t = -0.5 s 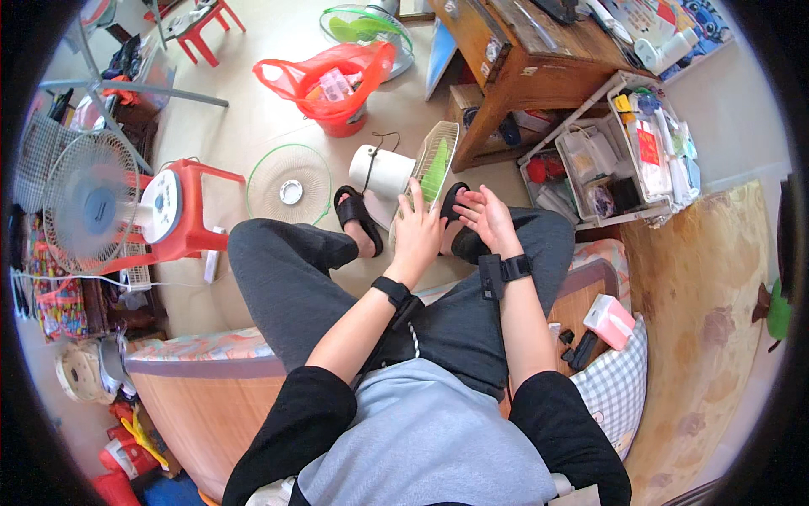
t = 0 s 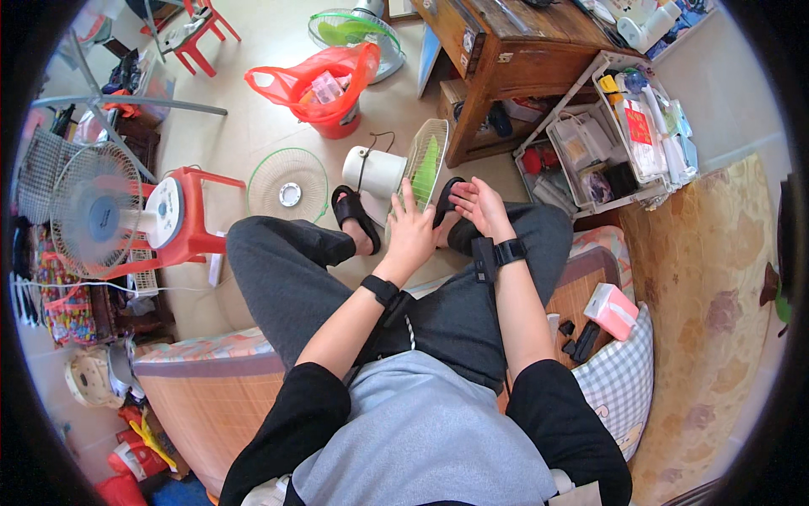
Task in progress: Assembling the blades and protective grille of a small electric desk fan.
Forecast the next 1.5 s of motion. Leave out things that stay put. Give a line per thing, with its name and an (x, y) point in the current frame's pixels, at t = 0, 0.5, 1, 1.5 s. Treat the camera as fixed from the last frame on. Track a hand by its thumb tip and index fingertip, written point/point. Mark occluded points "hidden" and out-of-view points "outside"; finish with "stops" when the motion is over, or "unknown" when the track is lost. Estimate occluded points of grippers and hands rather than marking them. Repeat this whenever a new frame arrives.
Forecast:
left hand: (436, 229)/(428, 210) (329, 190)/(319, 174) (225, 226)/(226, 224) (290, 250)/(294, 253)
right hand: (474, 178)/(459, 186) (488, 165)/(480, 164) (466, 188)/(453, 189) (520, 221)/(511, 218)

